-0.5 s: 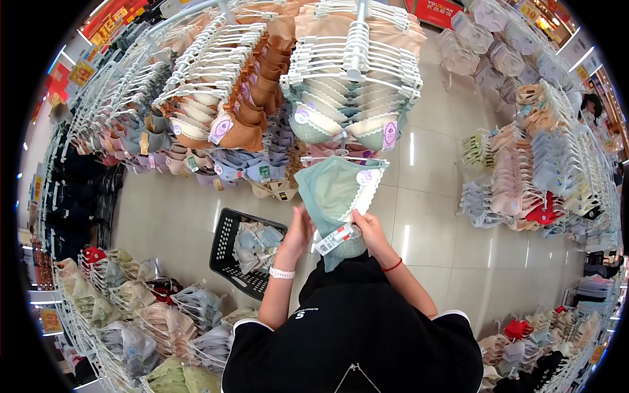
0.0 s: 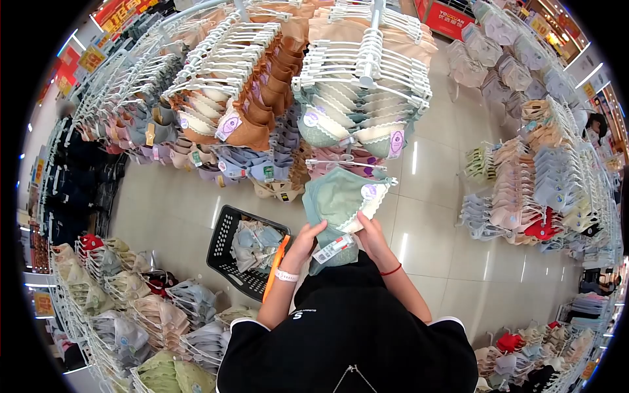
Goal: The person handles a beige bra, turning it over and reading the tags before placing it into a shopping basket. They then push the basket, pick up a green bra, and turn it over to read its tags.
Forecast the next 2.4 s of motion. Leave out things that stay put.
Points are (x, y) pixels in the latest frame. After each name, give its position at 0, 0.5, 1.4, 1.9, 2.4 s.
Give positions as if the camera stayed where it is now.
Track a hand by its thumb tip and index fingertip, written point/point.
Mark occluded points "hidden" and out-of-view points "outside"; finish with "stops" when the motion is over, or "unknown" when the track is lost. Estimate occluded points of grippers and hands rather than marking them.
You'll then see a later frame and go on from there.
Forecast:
green lace bra on a hanger: (339, 211) (344, 226) (347, 213) (330, 239) (231, 251)
left hand: (324, 222)/(332, 219) (317, 217)/(331, 216) (335, 237)/(337, 228) (314, 246)/(318, 241) (228, 270)/(222, 265)
right hand: (360, 212)/(350, 209) (372, 205)/(355, 201) (355, 223)/(357, 213) (352, 218)/(351, 197) (308, 220)/(304, 217)

